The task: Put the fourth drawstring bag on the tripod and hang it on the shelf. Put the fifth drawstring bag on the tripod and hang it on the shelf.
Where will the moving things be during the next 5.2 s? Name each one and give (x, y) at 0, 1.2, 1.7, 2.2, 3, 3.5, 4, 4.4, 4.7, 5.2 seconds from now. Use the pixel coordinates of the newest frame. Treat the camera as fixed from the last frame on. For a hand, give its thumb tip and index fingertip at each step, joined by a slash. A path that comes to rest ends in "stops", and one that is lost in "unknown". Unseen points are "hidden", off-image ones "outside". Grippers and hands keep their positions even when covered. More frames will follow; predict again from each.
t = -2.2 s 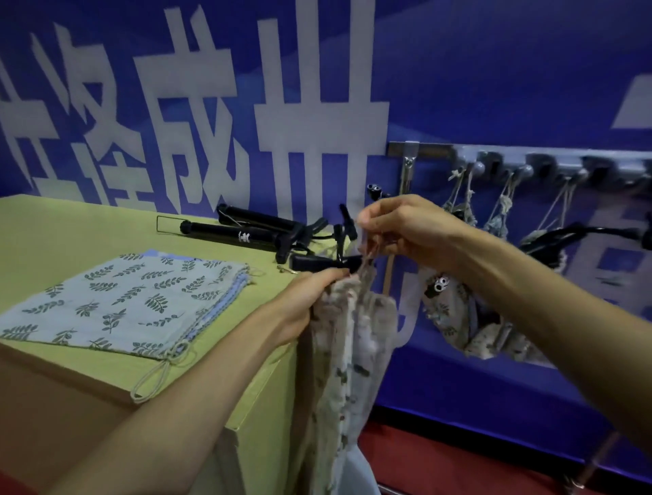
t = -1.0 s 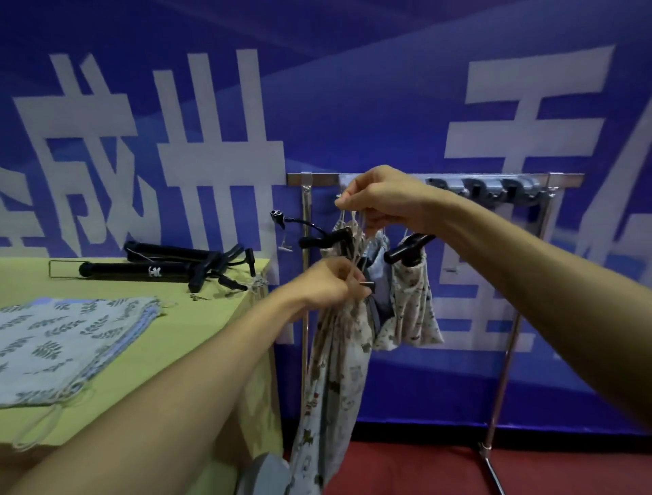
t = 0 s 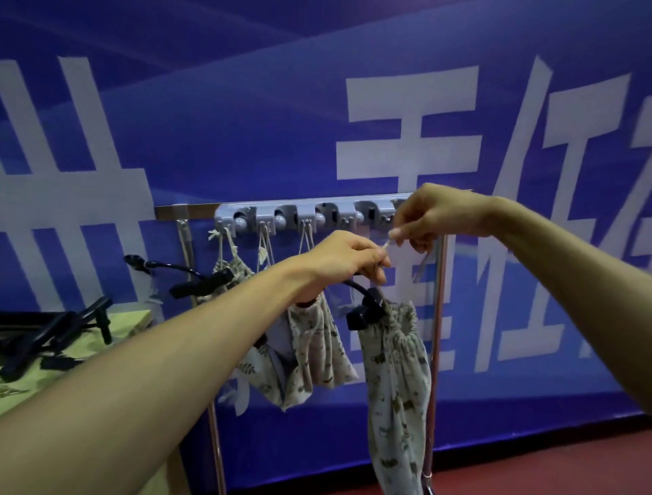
animal-print drawstring bag with black pump: (397, 393) (355, 327) (331, 352) stops
left hand: (380, 252)/(387, 267) (326, 243)/(338, 249) (146, 284)/(156, 281) outside outside outside outside outside outside outside
right hand: (389, 236)/(396, 243) (367, 218)/(354, 220) (180, 244)/(173, 245) outside (1, 387)/(14, 377) outside outside outside outside outside

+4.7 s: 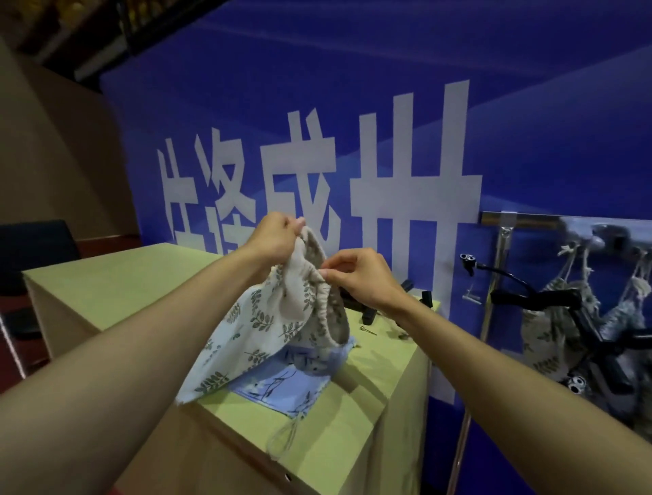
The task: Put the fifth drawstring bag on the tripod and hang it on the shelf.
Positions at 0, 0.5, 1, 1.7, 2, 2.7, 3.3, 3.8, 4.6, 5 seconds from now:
white leaf-print drawstring bag: (267, 322) (362, 312) (614, 375) (429, 440) (386, 408) (367, 379) (357, 371) (370, 382) (421, 393) (435, 439)
black hand pump with white logo: (328, 291) (328, 291) (328, 291) (328, 291) (328, 291) (325, 291) (324, 280) (341, 218) (492, 250) (472, 264)
left hand: (302, 216)/(305, 238) (340, 161)/(357, 183) (540, 223)/(541, 242) (393, 314)/(391, 328) (352, 311)/(352, 325) (333, 317)/(334, 336) (331, 315)/(333, 335) (346, 296)/(341, 315) (343, 233)/(390, 260) (435, 236)/(441, 270)
right hand: (318, 272)/(319, 272) (383, 178)/(384, 176) (596, 216)/(620, 221) (429, 313)/(447, 322) (389, 298)/(389, 300) (348, 296)/(351, 283) (348, 284)/(348, 273) (375, 247)/(388, 230) (525, 308)/(522, 286) (504, 318)/(504, 300)

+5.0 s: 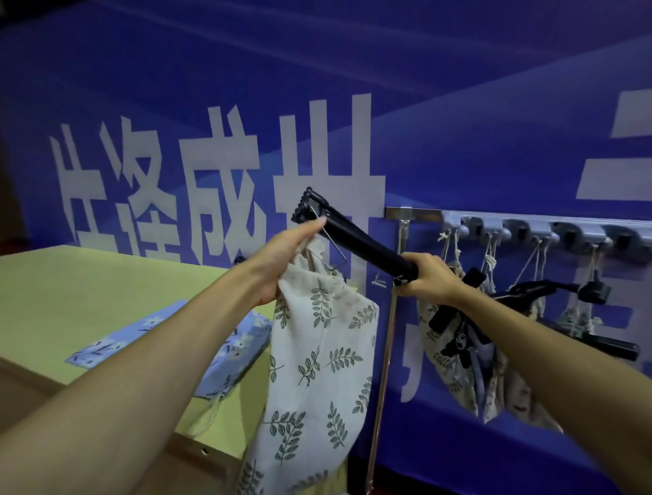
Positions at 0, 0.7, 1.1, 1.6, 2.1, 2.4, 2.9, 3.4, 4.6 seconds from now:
white leaf-print drawstring bag: (314, 373) (297, 362) (298, 361) (287, 383) (330, 355) (322, 361) (339, 346) (347, 352) (379, 369)
black hand pump with white logo: (367, 247) (359, 216) (356, 241) (360, 247) (413, 255) (419, 254) (411, 277) (404, 279) (421, 261)
left hand: (331, 222)/(337, 250) (273, 250)/(281, 260) (273, 228)/(278, 237) (275, 239)/(280, 245) (321, 249)/(323, 259) (314, 241)/(313, 261) (375, 240)/(380, 243) (371, 248)/(377, 257) (403, 264)/(406, 263)
right hand: (395, 292)/(394, 277) (409, 249)/(396, 229) (419, 251)/(404, 245) (420, 223)/(411, 223) (468, 238)/(463, 238) (472, 249)/(466, 248) (463, 257)/(461, 260) (469, 267)/(465, 263) (421, 286)/(403, 243)

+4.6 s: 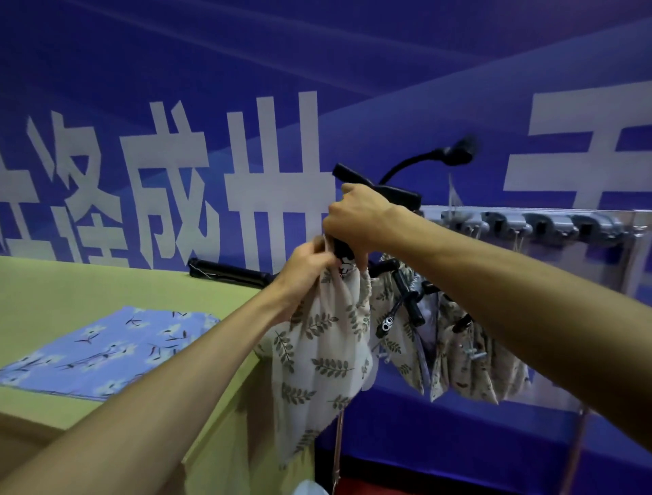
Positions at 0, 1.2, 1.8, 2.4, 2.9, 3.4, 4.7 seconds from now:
white leaf-print drawstring bag: (321, 357) (326, 371) (282, 409) (290, 403) (270, 400) (281, 400) (286, 401)
black hand pump with white logo: (344, 250) (302, 269) (257, 316) (255, 312) (252, 303) (260, 293) (274, 307)
left hand: (340, 255)/(345, 254) (314, 241)/(317, 258) (255, 287)/(271, 307) (248, 279)/(262, 298) (255, 283)/(267, 300) (271, 281)/(282, 299) (293, 337)/(294, 314)
right hand: (359, 276)/(343, 235) (332, 243)/(339, 250) (284, 328)/(276, 336) (252, 358)/(258, 351) (264, 323)/(272, 325) (304, 353)/(292, 334) (306, 314)/(299, 314)

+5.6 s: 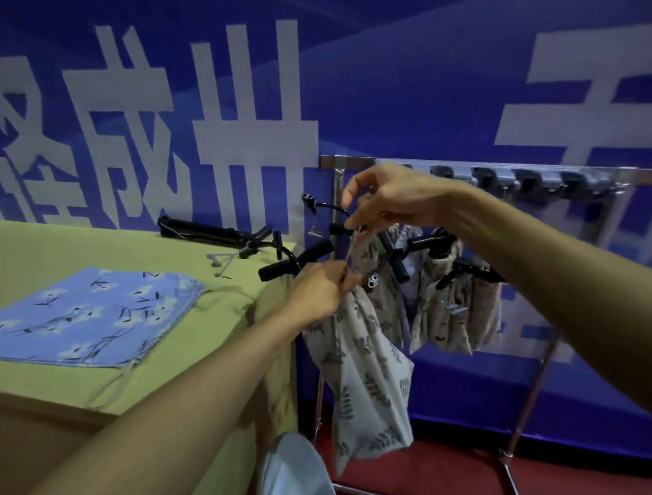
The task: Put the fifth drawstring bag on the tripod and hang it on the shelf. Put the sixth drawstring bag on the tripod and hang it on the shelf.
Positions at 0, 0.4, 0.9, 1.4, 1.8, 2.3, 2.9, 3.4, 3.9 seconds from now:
white leaf-print drawstring bag: (362, 373) (410, 369) (491, 393) (582, 376) (532, 314) (529, 327) (511, 319) stops
black hand pump with white logo: (308, 267) (343, 265) (456, 305) (542, 296) (521, 250) (516, 273) (517, 290) hidden hidden
blue floral drawstring bag: (87, 318) (87, 318) (87, 318) (87, 318) (87, 318) (87, 318) (87, 318) (87, 318) (73, 313)
left hand: (360, 271)/(347, 287) (405, 258)/(401, 258) (510, 234)/(518, 245) (582, 214)/(590, 229) (549, 182)/(553, 195) (552, 211)/(556, 217) (420, 210)/(425, 206) (192, 252)/(199, 248) (173, 280)/(180, 288)
right hand: (349, 230)/(345, 213) (395, 202)/(404, 180) (535, 239)/(536, 241) (604, 207)/(599, 210) (571, 171)/(572, 172) (565, 204)/(555, 192) (460, 197)/(446, 188) (250, 242)/(245, 235) (213, 270)/(229, 264)

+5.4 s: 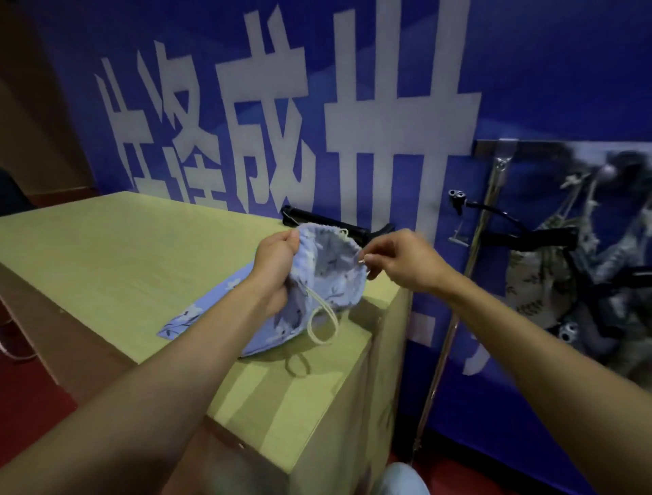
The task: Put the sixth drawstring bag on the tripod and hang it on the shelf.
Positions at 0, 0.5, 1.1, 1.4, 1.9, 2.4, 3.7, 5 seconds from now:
blue floral drawstring bag: (290, 296) (498, 282) (511, 306) (472, 321) (436, 344) (416, 361) (367, 329) (436, 336)
black hand pump: (331, 225) (331, 225) (331, 225) (331, 225) (331, 225) (331, 225) (328, 227) (572, 220)
left hand: (294, 233)/(310, 236) (469, 161)/(435, 193) (488, 142)/(487, 167) (450, 173)/(451, 196) (399, 207)/(394, 236) (371, 250)/(362, 275) (328, 266)/(318, 286) (406, 186)/(415, 203)
right hand: (364, 256)/(357, 261) (615, 145)/(589, 157) (511, 217)/(518, 220) (505, 215)/(501, 220) (491, 233)/(487, 217) (442, 253)/(452, 252) (346, 243)/(358, 237) (598, 259)/(589, 233)

